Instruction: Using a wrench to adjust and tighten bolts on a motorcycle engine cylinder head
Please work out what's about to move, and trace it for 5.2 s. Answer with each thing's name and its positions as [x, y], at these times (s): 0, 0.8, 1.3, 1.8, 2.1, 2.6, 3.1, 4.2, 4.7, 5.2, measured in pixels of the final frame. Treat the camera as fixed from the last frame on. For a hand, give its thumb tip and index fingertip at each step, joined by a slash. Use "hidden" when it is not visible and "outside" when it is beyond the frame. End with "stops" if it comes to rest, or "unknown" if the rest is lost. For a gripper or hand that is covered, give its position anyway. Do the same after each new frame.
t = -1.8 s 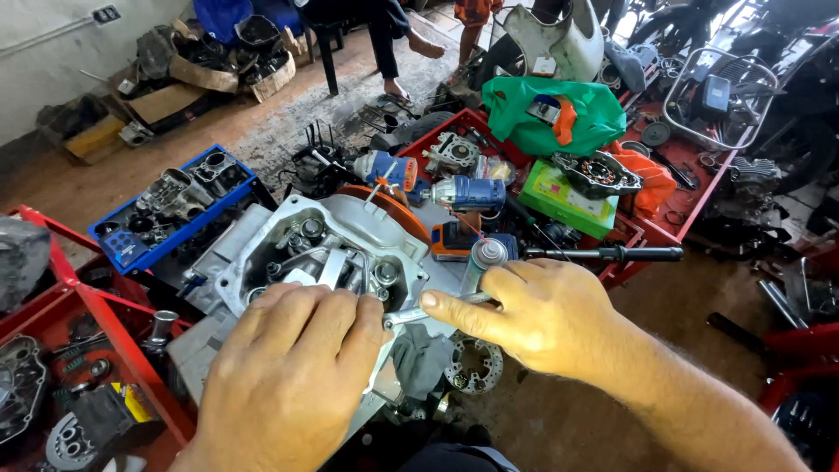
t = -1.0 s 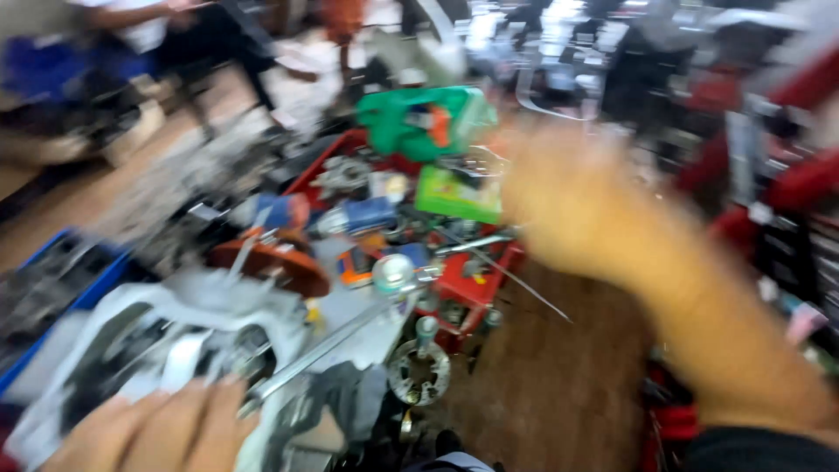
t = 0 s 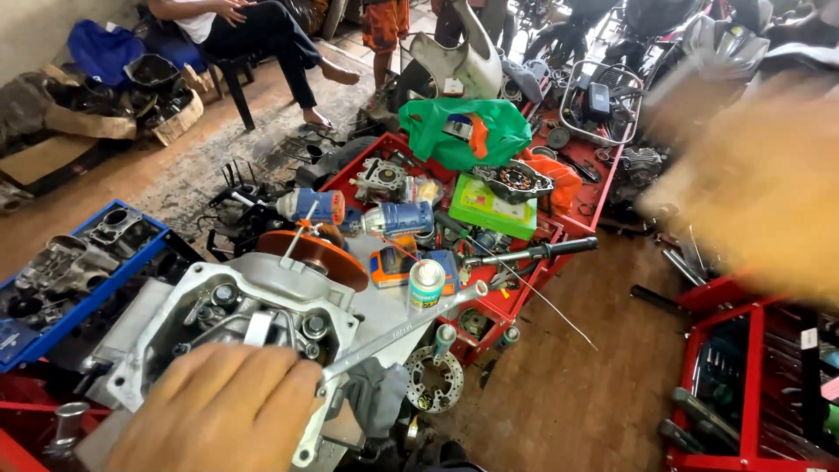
silver offset ring wrench: [400, 333] [396, 350] [370, 361] [374, 357] [371, 360] [360, 367] [365, 356] outside outside outside
steel feeler gauge: [258, 329] [258, 329] [258, 329] [258, 329] [258, 329] [258, 329] hidden hidden [219, 455] [217, 432]
left hand: [283, 403]/[303, 397] [314, 402]/[310, 396] [285, 379]/[278, 417] [280, 380]/[273, 421] [283, 391]/[277, 421] [278, 408]/[273, 419] [278, 401]/[269, 417] outside outside outside
right hand: [660, 196]/[714, 207] [393, 355]/[342, 369] [383, 349]/[369, 329] [362, 372]/[409, 345] [362, 376]/[408, 348] [361, 374]/[399, 350] [375, 369]/[396, 339] [208, 448]/[226, 461] [285, 425]/[258, 446] [265, 409]/outside

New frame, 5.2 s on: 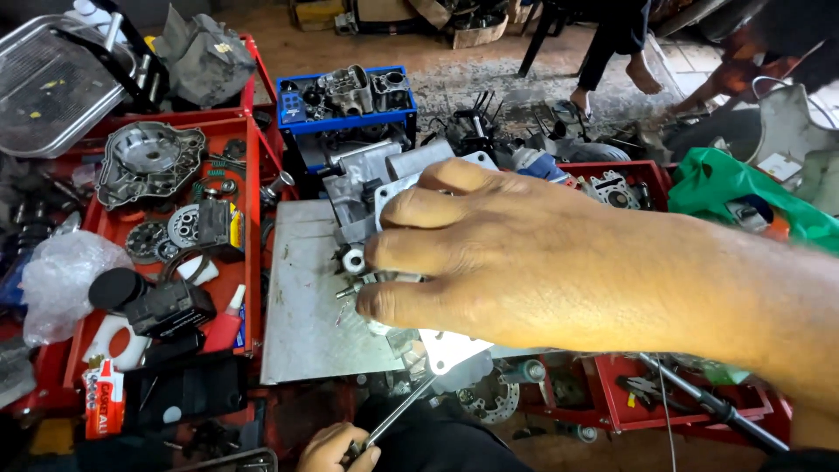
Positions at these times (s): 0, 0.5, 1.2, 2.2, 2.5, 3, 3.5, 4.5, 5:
silver offset ring wrench: [399, 412] [442, 471] [568, 413] [519, 400] [515, 402] [491, 405] [509, 407] [515, 409] [554, 380]
steel feeler gauge: [393, 278] [385, 321] stops
left hand: [375, 450]/[366, 454] [381, 439]/[356, 460] [468, 277]/[468, 310] [453, 287]/[459, 303] [474, 311]/[460, 326] [482, 381]/[478, 321] [475, 382]/[479, 309] [482, 370]/[487, 307] [493, 297]/[466, 297]
right hand: [457, 300]/[379, 305] [496, 434]/[467, 417] outside/[595, 417] outside/[538, 414] outside/[532, 422] outside/[505, 417] [507, 425]/[538, 458] [518, 426]/outside [564, 395]/[607, 402]

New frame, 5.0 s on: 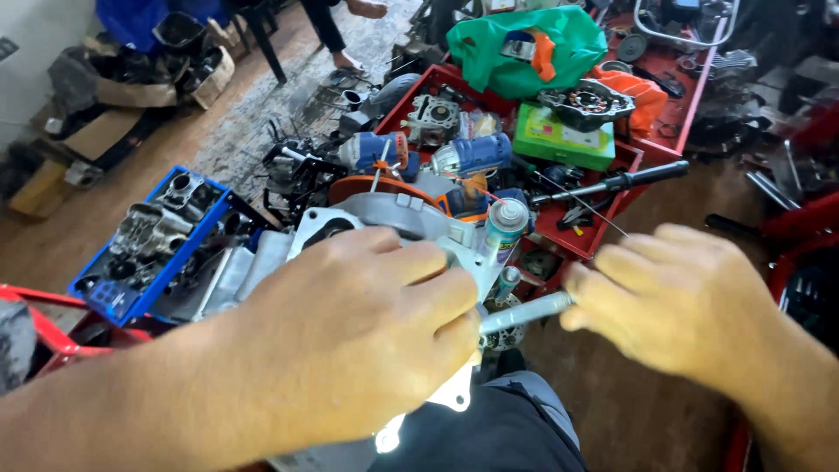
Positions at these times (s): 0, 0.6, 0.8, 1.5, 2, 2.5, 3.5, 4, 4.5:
silver offset ring wrench: [537, 309] [531, 314] [525, 337] [608, 269] outside outside [453, 335] [528, 308] [499, 317]
left hand: [442, 320]/[424, 342] [438, 304]/[428, 369] [432, 321]/[422, 367] [500, 294]/[496, 340] outside outside outside [420, 307]/[444, 306] [389, 306]/[403, 316]
right hand: [554, 313]/[581, 285] [537, 325]/[608, 325] [536, 354]/[604, 362] [616, 302]/[637, 261] [389, 322]/[333, 281] [410, 368]/[403, 383] outside/[407, 14] [563, 306]/[536, 272] [577, 334]/[517, 303]

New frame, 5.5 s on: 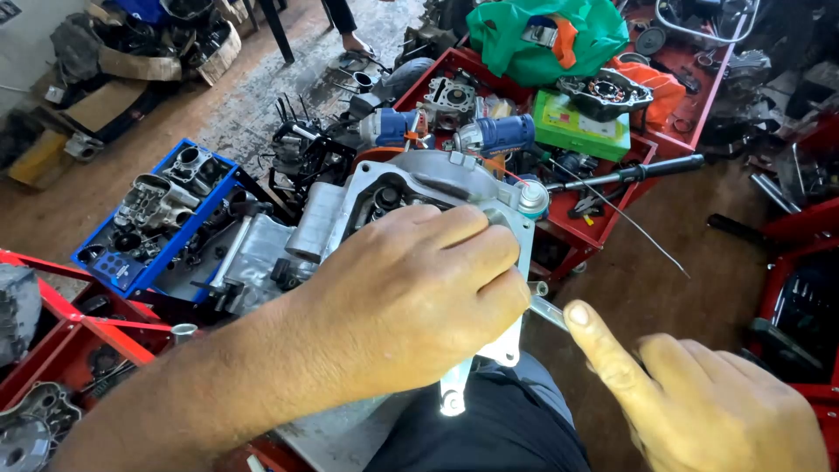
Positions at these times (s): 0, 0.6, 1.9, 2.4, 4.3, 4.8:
silver offset ring wrench: [554, 315] [542, 322] [578, 318] [576, 331] [284, 388] [388, 467]
steel feeler gauge: [455, 385] [455, 385] [455, 385] [455, 385] [436, 384] hidden
left hand: [477, 253]/[470, 303] [482, 256]/[477, 273] [524, 287]/[490, 283] [527, 290]/[492, 278] outside unknown
right hand: [661, 359]/[580, 304] [526, 456]/[576, 307] [597, 329]/[614, 309] [594, 343]/[617, 332] [444, 370]/[426, 420] [448, 303]/[463, 317]

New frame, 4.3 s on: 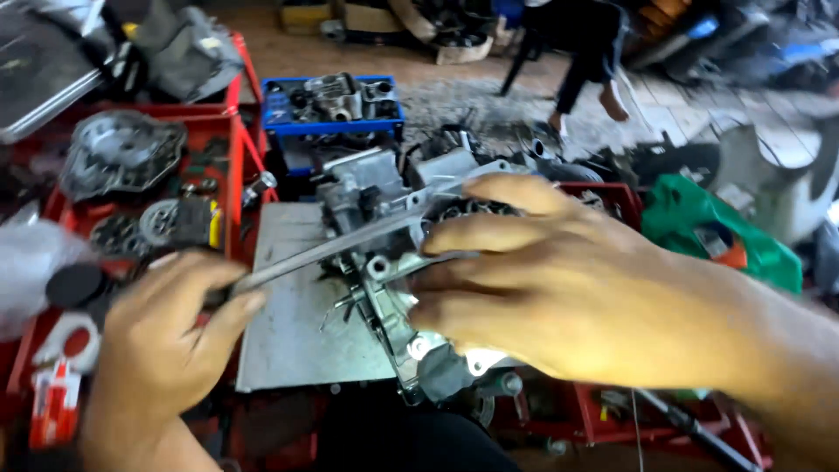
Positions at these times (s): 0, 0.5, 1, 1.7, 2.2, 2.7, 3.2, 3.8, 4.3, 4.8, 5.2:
silver offset ring wrench: [334, 245] [300, 391] [286, 452] [307, 447] [319, 449] [320, 455] [320, 456] [322, 455] [316, 441] [469, 439] [599, 387]
steel feeler gauge: [427, 334] hidden hidden hidden hidden [448, 297] [428, 318] [431, 313] [423, 308] [441, 326] [441, 326]
right hand: [458, 314]/[421, 325] [490, 295]/[491, 311] [461, 290]/[486, 301] [465, 290]/[477, 318] [464, 292]/[482, 315] [455, 275]/[476, 308] [460, 303]/[467, 309] [456, 300]/[456, 308] [455, 271]/[450, 299] [564, 326]/[544, 265] [636, 410]/[622, 362]

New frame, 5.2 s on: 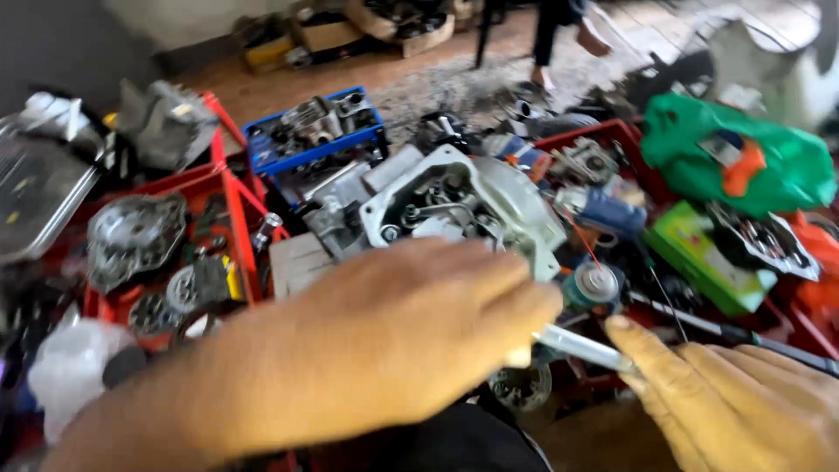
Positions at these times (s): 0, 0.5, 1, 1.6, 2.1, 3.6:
silver offset ring wrench: [593, 351] [571, 365] [554, 389] [503, 389] [507, 417] [568, 314]
left hand: [503, 342]/[522, 326] [475, 263]/[472, 274] [491, 281]/[508, 313] [527, 327]/[498, 287] [518, 353]/[496, 300] [489, 288]/[462, 293]
right hand: [640, 363]/[613, 319] [591, 409]/[603, 356] [570, 451]/[591, 385] [487, 456]/[547, 398] [513, 467]/[544, 418] [613, 315]/[578, 285]

